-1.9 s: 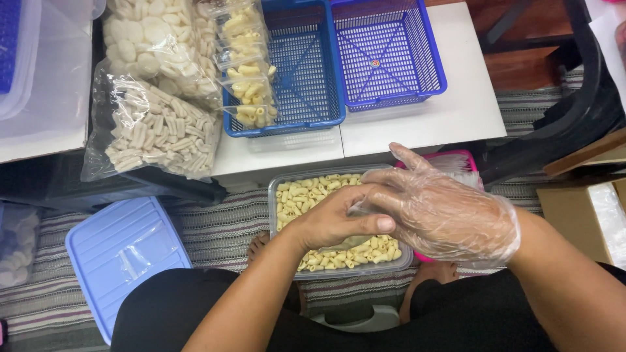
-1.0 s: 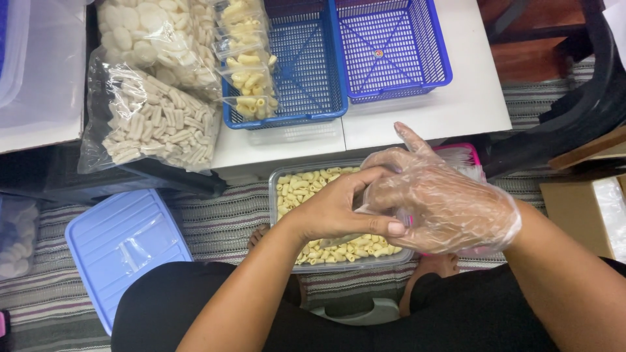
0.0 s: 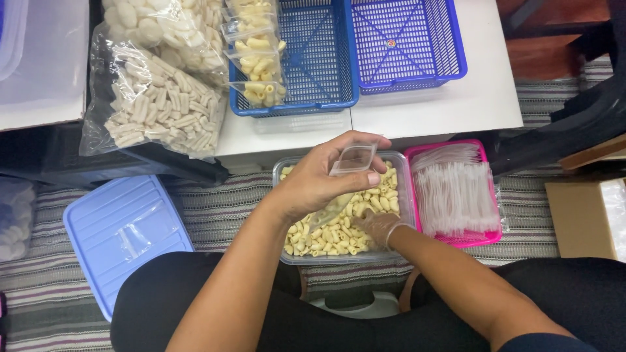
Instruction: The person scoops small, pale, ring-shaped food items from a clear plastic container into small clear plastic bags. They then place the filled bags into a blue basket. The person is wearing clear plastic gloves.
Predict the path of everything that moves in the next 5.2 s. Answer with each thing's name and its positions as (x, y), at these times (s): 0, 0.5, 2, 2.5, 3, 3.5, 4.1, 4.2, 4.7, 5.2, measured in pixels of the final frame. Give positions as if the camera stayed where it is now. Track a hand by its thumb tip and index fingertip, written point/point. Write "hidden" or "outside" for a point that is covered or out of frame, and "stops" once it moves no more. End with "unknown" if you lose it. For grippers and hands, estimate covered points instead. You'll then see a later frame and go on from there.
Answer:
small clear zip bag: (342, 186) (342, 187) (379, 209) (379, 210) (381, 210) (377, 213) (380, 213) (380, 214) (380, 213) (375, 220)
handful of pale tube-shaped snacks: hidden (374, 221) (415, 187) (417, 186) (417, 191) (411, 194) (405, 199) (402, 200) (402, 199) (388, 206)
left hand: (382, 184)/(388, 143) (381, 190)/(390, 144) (402, 231)/(428, 175) (401, 235)/(425, 187) (403, 237)/(426, 178) (404, 237)/(426, 192) (406, 241)/(430, 192) (408, 240)/(434, 188) (409, 236)/(433, 169) (408, 225)/(428, 179)
right hand: (373, 237)/(347, 220) (372, 238)/(370, 228) (398, 197)/(388, 182) (403, 196)/(390, 182) (400, 206)/(386, 182) (402, 199)/(393, 180) (403, 206)/(383, 186) (402, 206)/(385, 187) (401, 201)/(399, 183) (410, 190)/(395, 180)

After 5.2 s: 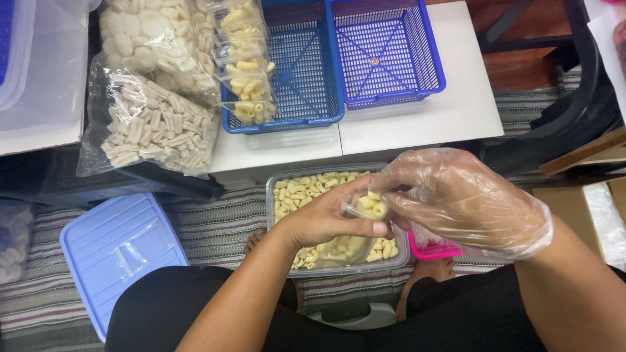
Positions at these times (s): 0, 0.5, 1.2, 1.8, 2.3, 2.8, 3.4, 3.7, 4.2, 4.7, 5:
small clear zip bag: (354, 229) (352, 239) (366, 191) (373, 179) (372, 183) (373, 185) (380, 182) (380, 184) (378, 186) (374, 183) (370, 181)
handful of pale tube-shaped snacks: (365, 215) (349, 253) (365, 200) (370, 186) (369, 191) (370, 193) (376, 190) (376, 191) (373, 195) (369, 190) (366, 187)
left hand: (384, 232)/(403, 188) (376, 212)/(388, 180) (381, 229)/(383, 206) (383, 218)/(383, 183) (382, 214)/(382, 186) (391, 222)/(392, 171) (386, 224)/(388, 183) (383, 221)/(386, 187) (387, 227)/(389, 198) (383, 215)/(386, 190) (380, 211)/(381, 188)
right hand: (384, 199)/(370, 190) (378, 218)/(355, 197) (387, 201)/(365, 176) (397, 181)/(394, 154) (391, 192)/(375, 170) (391, 196)/(383, 177) (410, 200)/(404, 177) (408, 199)/(398, 180) (404, 196)/(399, 170) (397, 187)/(406, 170) (395, 187)/(399, 175)

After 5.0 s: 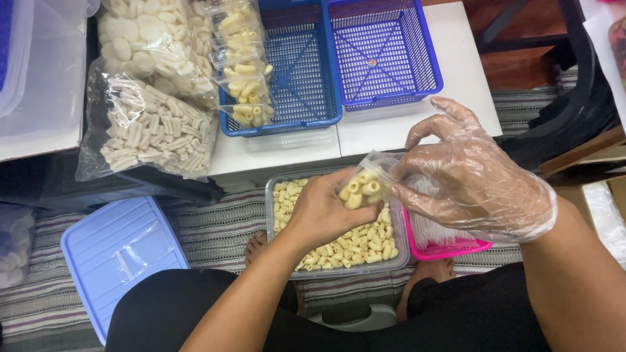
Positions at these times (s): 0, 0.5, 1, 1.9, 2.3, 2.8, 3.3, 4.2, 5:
small clear zip bag: (367, 183) (367, 179) (363, 182) (372, 182) (374, 181) (376, 187) (364, 207) (358, 217) (359, 208)
handful of pale tube-shaped snacks: (363, 189) (365, 185) (361, 187) (369, 191) (371, 190) (374, 197) (362, 216) (354, 234) (355, 222)
left hand: (378, 212)/(379, 189) (384, 212)/(380, 183) (382, 217)/(380, 184) (380, 227)/(385, 180) (381, 225)/(386, 176) (386, 234)/(390, 188) (358, 190)/(399, 182) (371, 190)/(392, 195) (372, 189)/(396, 186)
right hand: (391, 189)/(395, 177) (397, 192)/(398, 169) (393, 196)/(387, 182) (406, 197)/(409, 174) (412, 194)/(403, 165) (412, 189)/(394, 177) (397, 195)/(388, 169) (374, 228)/(372, 220) (376, 202)/(364, 191)

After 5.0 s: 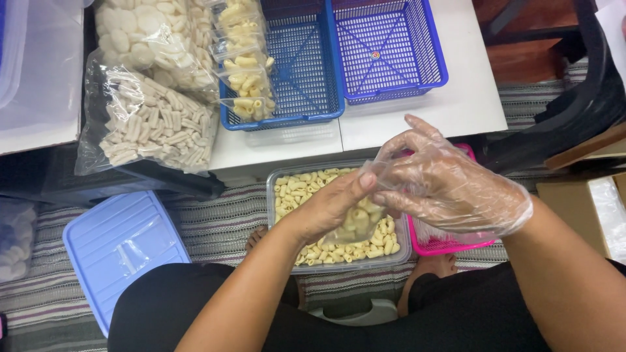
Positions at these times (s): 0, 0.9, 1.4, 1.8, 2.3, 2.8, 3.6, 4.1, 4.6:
small clear zip bag: (363, 203) (410, 150) (401, 157) (408, 161) (399, 163) (367, 200) (364, 200) (358, 206) (335, 179)
handful of pale tube-shaped snacks: (359, 217) (405, 160) (396, 167) (403, 170) (394, 173) (360, 218) (359, 220) (358, 214) (335, 192)
left hand: (377, 184)/(401, 181) (378, 188)/(370, 187) (386, 201)/(385, 181) (386, 200)/(388, 193) (396, 211)/(398, 187) (381, 193)/(397, 194) (377, 195)/(396, 188) (362, 185)/(399, 180) (363, 171)/(361, 137)
right hand: (381, 197)/(368, 186) (437, 135)/(442, 133) (424, 139)/(432, 132) (427, 141)/(430, 139) (416, 155)/(419, 143) (379, 203)/(366, 184) (380, 212)/(365, 197) (391, 205)/(385, 181) (365, 218)/(365, 208)

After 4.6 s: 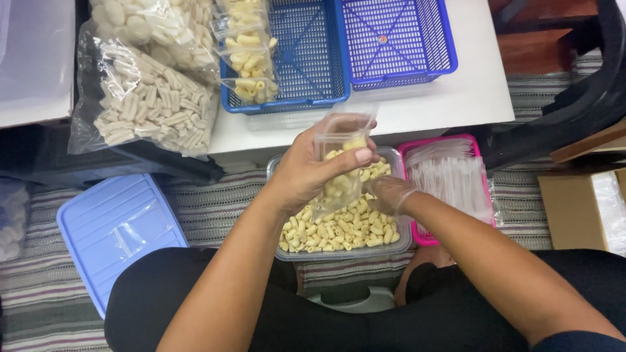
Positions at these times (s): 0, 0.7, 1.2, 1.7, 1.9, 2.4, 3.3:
small clear zip bag: (342, 164) (341, 170) (349, 180) (375, 198) (374, 198) (370, 200) (360, 208)
handful of pale tube-shaped snacks: (341, 178) (336, 187) (342, 201) (378, 198) (378, 198) (366, 214) (357, 224)
few pale tube-shaped snacks: hidden hidden (414, 127) (407, 161) (409, 163) (392, 172) (365, 191)
left hand: (373, 156)/(369, 122) (373, 175)/(377, 141) (371, 176)/(386, 154) (397, 222)/(411, 186) (396, 222)/(415, 182) (388, 213)/(403, 196) (361, 154)/(397, 169)
right hand: (366, 208)/(366, 198) (350, 231)/(350, 223) (392, 152)/(387, 133) (386, 184)/(373, 157) (393, 177)/(375, 153) (386, 184)/(396, 170) (384, 200)/(369, 168)

